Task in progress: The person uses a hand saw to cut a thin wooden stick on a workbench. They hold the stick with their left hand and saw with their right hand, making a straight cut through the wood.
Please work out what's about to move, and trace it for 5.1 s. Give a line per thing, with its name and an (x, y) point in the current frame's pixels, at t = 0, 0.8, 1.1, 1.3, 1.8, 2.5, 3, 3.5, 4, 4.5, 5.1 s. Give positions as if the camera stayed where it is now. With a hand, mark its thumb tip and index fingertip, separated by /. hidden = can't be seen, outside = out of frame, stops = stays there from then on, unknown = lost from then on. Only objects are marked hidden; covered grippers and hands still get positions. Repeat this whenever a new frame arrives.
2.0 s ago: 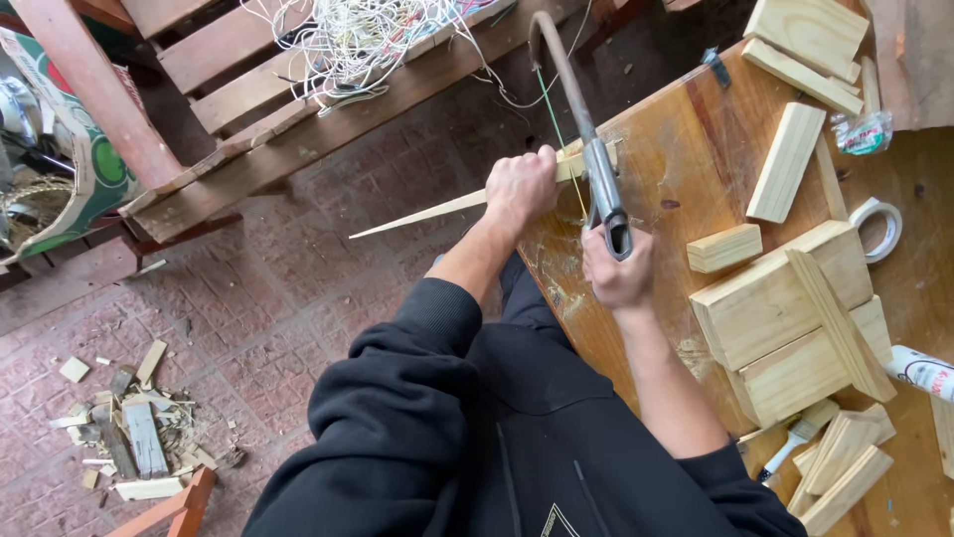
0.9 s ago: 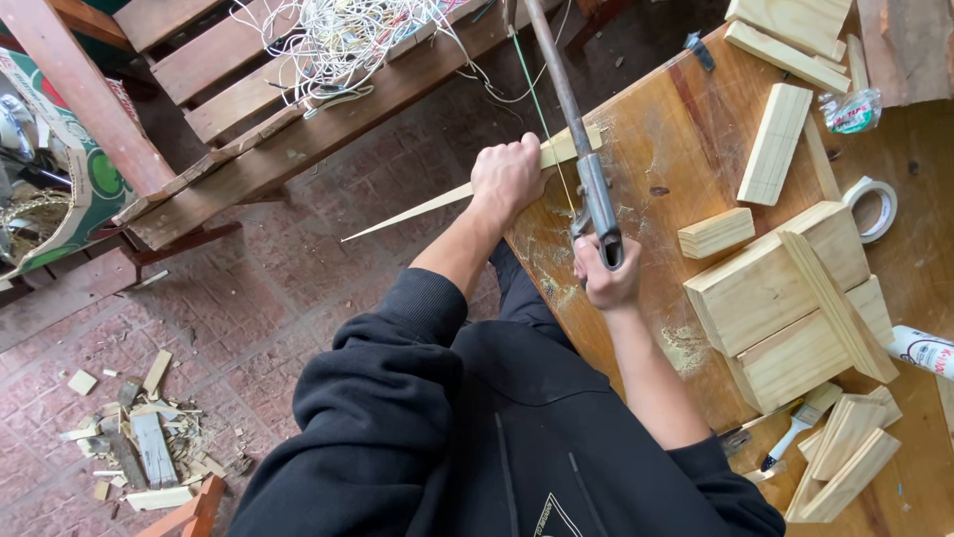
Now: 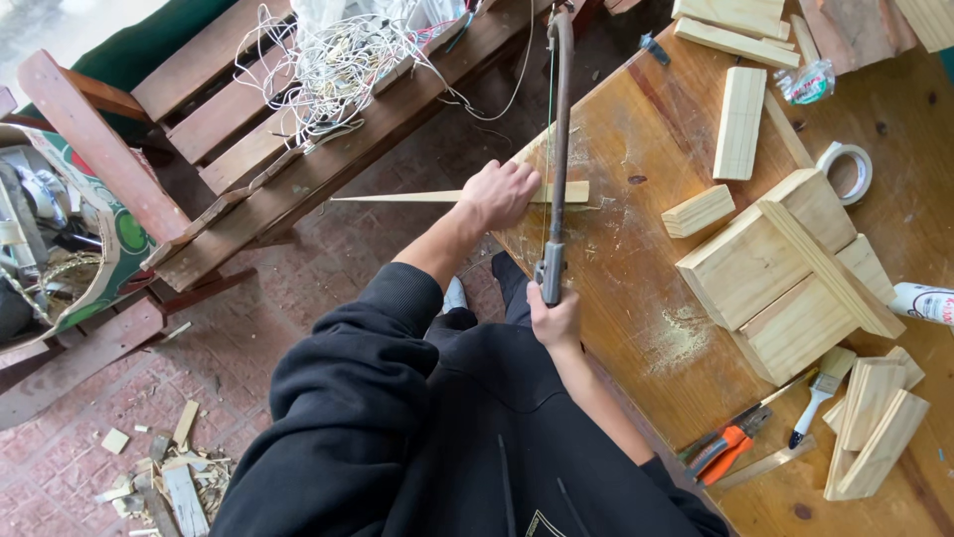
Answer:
metal hacksaw: (560, 157) (577, 173) (579, 172) (584, 169) (571, 170) (579, 168) (574, 174) (566, 204) (581, 173) (559, 225) (571, 153)
thin tapered wooden stick: (459, 195) (471, 206) (471, 206) (471, 206) (471, 206) (464, 170) stops
left hand: (532, 208)/(529, 182) (441, 345)/(436, 346) (470, 321)/(461, 316) (505, 300)/(490, 302) (489, 273)/(466, 266) (526, 215)/(527, 185) (530, 202)/(525, 182) (529, 205)/(525, 181) (531, 211)/(526, 187) stops
right hand: (531, 286)/(529, 306) (529, 283)/(521, 309) (540, 283)/(531, 313) (551, 277)/(543, 308) (555, 283)/(547, 305) (527, 267)/(497, 302) (551, 290)/(520, 325) (542, 320)/(516, 360) (551, 285)/(519, 319) (527, 341)/(498, 377) (536, 276)/(511, 312)

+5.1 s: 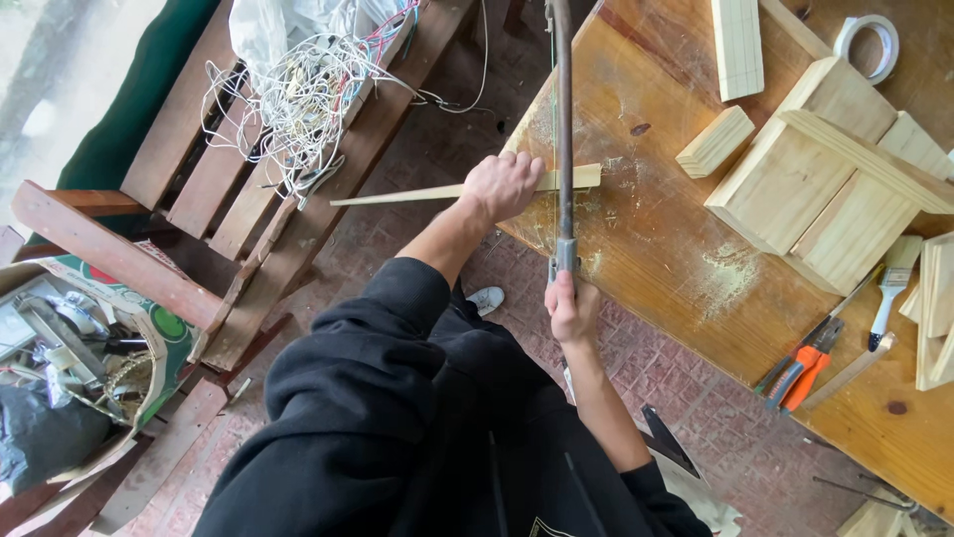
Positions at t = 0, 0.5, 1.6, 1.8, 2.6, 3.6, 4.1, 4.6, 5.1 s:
metal hacksaw: (565, 131) (574, 252) (574, 267) (575, 251) (580, 255) (581, 238) (582, 140) (580, 238) (587, 128)
right hand: (565, 270)/(549, 311) (576, 389)/(565, 421) (586, 395)/(582, 432) (590, 379)/(587, 421) (588, 382)/(571, 425) (588, 368)/(567, 407) (588, 272)/(563, 312) (585, 364)/(566, 402) (593, 261)/(566, 301)

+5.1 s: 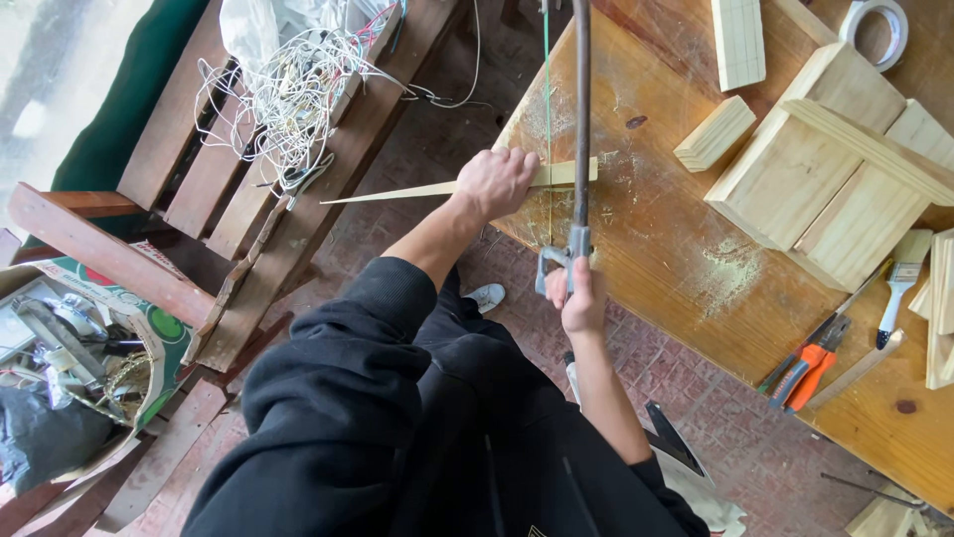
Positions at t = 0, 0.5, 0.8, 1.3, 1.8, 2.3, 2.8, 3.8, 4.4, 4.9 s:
metal hacksaw: (581, 122) (579, 224) (577, 219) (580, 135) (576, 244) (579, 129) (572, 230) (576, 154) (576, 230) (583, 152)
right hand: (589, 260)/(562, 302) (583, 356)/(557, 394) (582, 351)/(558, 390) (583, 271)/(553, 311) (577, 372)/(557, 410) (575, 258)/(548, 301) (572, 359)/(553, 399) (577, 282)/(555, 323) (586, 354)/(570, 399) (581, 283)/(554, 328)

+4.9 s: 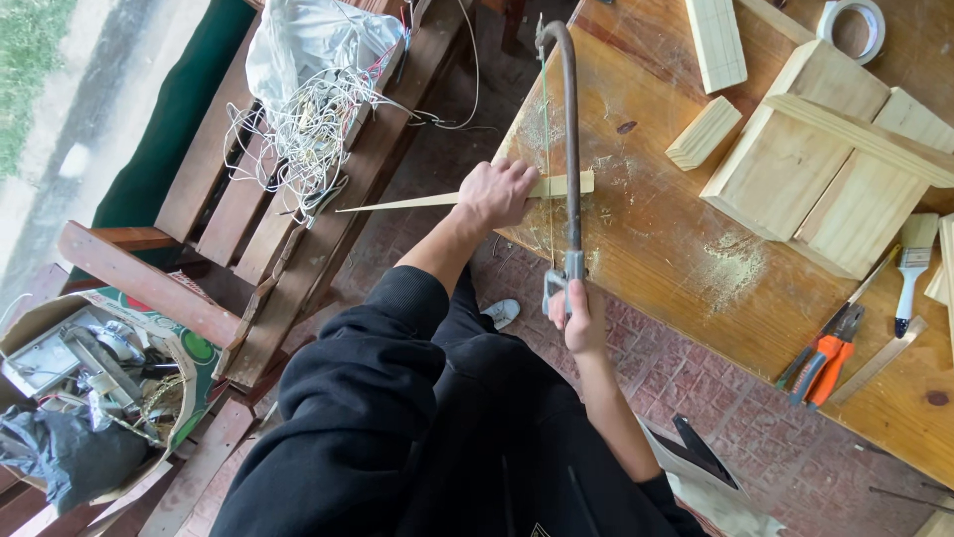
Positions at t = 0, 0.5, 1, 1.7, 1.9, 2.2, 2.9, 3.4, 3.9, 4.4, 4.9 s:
metal hacksaw: (572, 157) (567, 226) (570, 174) (571, 144) (569, 141) (564, 138) (666, 138) (648, 191) (654, 201) (668, 214) (604, 183)
thin tapered wooden stick: (462, 197) (462, 202) (464, 200) (465, 200) (463, 198) (463, 200) (453, 213) (392, 225) (389, 221) (436, 212) (469, 187)
left hand: (535, 203)/(527, 179) (533, 203)/(526, 181) (534, 205)/(529, 178) (537, 204)/(528, 180) (536, 201)/(527, 176) (533, 203)/(525, 175) (485, 216)/(483, 195) (425, 214)/(433, 180) (410, 213)/(418, 187) (466, 212)/(461, 197) (532, 197)/(528, 167)
right hand: (580, 280)/(558, 325) (580, 348)/(563, 388) (578, 296)/(558, 337) (589, 259)/(566, 304) (581, 256)/(561, 301) (573, 259)/(554, 302) (635, 320)/(632, 368) (635, 351)/(636, 396) (642, 361)/(642, 401) (647, 355)/(640, 393) (579, 321)/(577, 351)

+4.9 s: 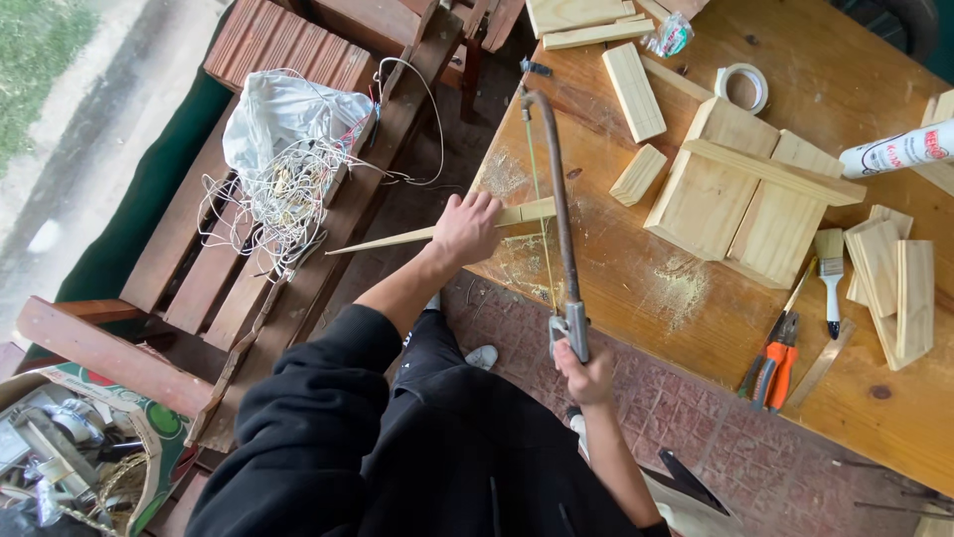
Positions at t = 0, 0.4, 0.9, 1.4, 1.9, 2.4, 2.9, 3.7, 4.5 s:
metal hacksaw: (560, 216) (534, 205) (539, 228) (543, 193) (555, 244) (546, 166) (556, 250) (547, 211) (541, 186)
right hand: (553, 339)/(554, 369) (532, 318)/(537, 347) (537, 349)/(543, 376) (526, 308)/(527, 332) (548, 348)/(552, 384) (533, 285)/(536, 316) (538, 363)/(548, 398) (531, 329)/(535, 358) (529, 297)/(534, 331)

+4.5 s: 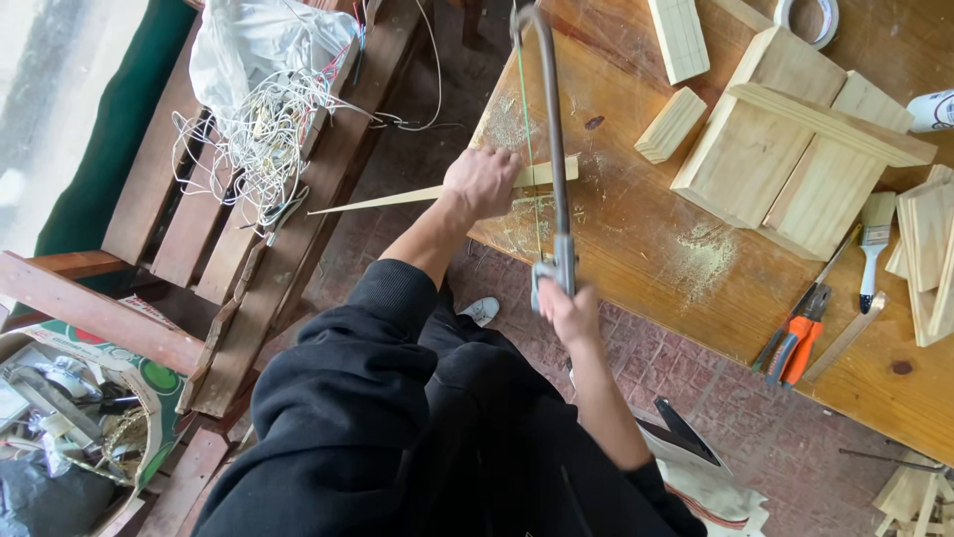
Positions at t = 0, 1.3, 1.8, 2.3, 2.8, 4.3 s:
metal hacksaw: (556, 146) (555, 132) (555, 219) (556, 131) (558, 238) (562, 245)
left hand: (519, 196)/(511, 167) (513, 193)/(506, 172) (515, 194)/(508, 169) (519, 193)/(510, 168) (517, 197)/(510, 171) (430, 312)/(408, 312)
right hand: (537, 277)/(541, 316) (541, 276)/(545, 303) (546, 349)/(550, 381) (535, 271)/(540, 302) (554, 374)/(560, 407) (565, 370)/(581, 407)

